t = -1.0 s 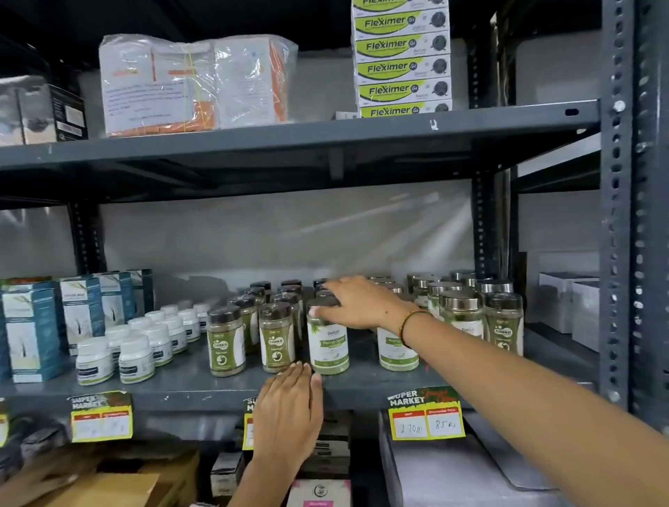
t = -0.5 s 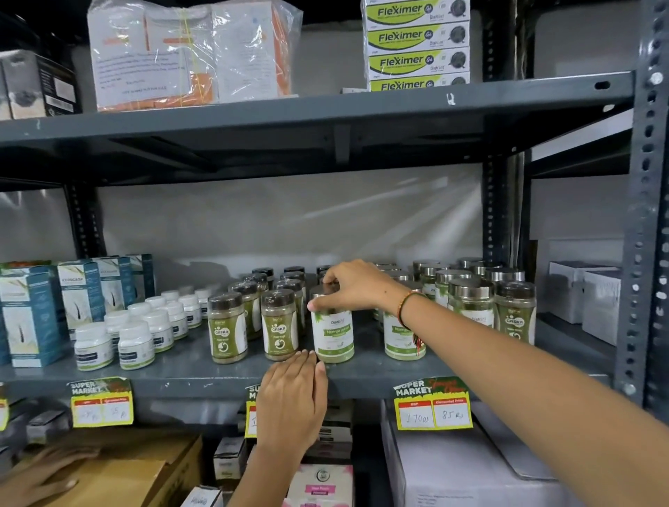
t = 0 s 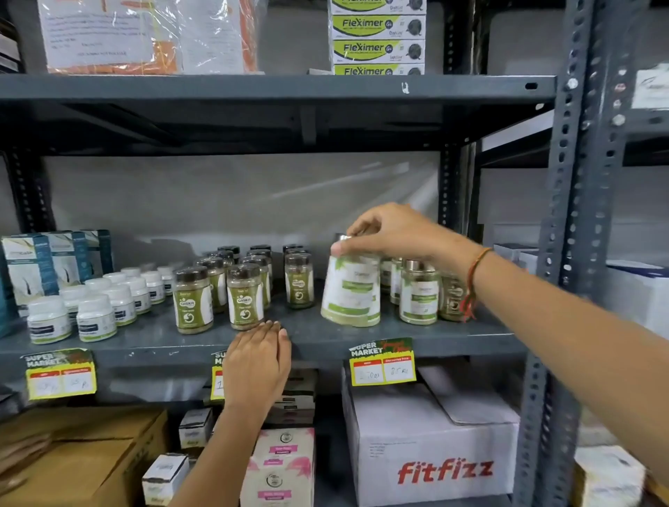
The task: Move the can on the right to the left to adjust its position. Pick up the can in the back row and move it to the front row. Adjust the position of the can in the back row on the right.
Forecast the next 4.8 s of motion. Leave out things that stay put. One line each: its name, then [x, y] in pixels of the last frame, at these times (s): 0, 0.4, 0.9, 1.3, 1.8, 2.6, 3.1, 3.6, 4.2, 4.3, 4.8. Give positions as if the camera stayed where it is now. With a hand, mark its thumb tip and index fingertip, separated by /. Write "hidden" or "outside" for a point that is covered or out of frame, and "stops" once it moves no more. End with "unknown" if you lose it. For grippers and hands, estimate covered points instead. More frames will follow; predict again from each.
silver-lidded jar with white and green label: [352, 282] [484, 288] [498, 292] stops
dark-lidded jar with olive green label: [454, 295] [454, 295] [454, 295] [454, 295] [455, 287] [378, 201] [304, 288] [298, 293] stops
right hand: [332, 247]/[348, 245] [448, 256]/[475, 254] [467, 271]/[507, 260] [463, 266]/[512, 263] [445, 278]/[444, 252] [374, 201]/[374, 167] [297, 282]/[290, 256] [287, 284]/[283, 259] [342, 228]/[347, 216] [381, 223]/[386, 215] [468, 263]/[494, 253]

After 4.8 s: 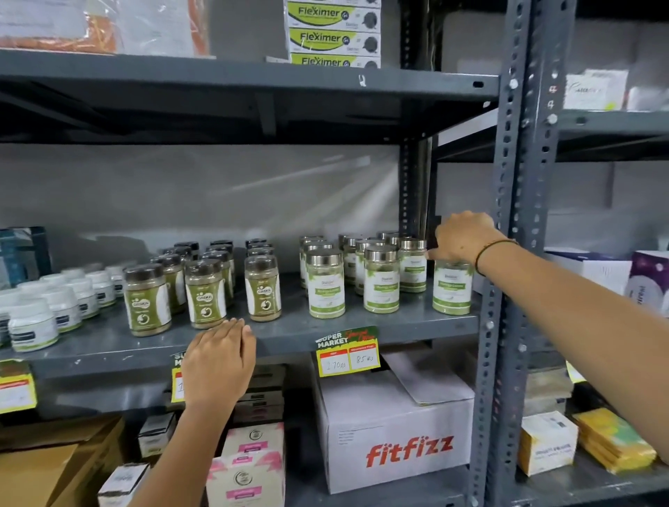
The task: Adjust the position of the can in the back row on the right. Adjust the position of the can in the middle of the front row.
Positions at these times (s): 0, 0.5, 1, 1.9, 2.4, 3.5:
silver-lidded jar with white and green label: [453, 282] [438, 280] [432, 278] stops
right hand: [426, 252]/[449, 243] [418, 257]/[440, 255] [416, 257]/[421, 243] [368, 260]/[378, 250] [350, 234]/[364, 217] [245, 278]/[254, 253]

